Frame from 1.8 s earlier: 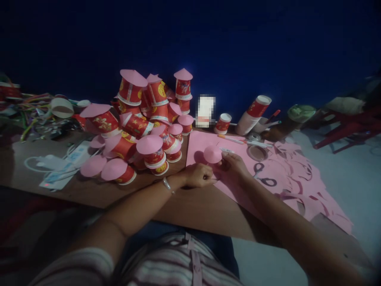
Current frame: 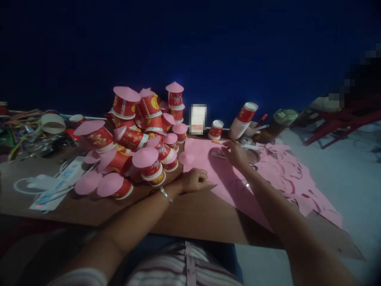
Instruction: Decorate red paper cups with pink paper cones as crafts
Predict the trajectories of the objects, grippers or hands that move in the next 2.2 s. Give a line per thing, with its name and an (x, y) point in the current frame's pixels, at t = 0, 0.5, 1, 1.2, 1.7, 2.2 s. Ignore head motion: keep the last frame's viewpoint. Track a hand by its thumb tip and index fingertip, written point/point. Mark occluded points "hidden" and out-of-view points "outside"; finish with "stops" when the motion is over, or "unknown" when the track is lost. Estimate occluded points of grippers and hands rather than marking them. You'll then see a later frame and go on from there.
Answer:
red paper cup with white base: (216, 130) (216, 130) (215, 129) (216, 128) (220, 124) (226, 118)
left hand: (214, 184)/(198, 183) (213, 183)/(199, 183) (212, 183)/(197, 182) (212, 182)/(197, 182) (212, 177)/(203, 180) (210, 174)/(207, 171)
right hand: (223, 148)/(222, 145) (217, 136)/(224, 125) (214, 130)/(220, 121) (216, 127)/(222, 118) (220, 125)/(226, 116) (226, 123)/(235, 108)

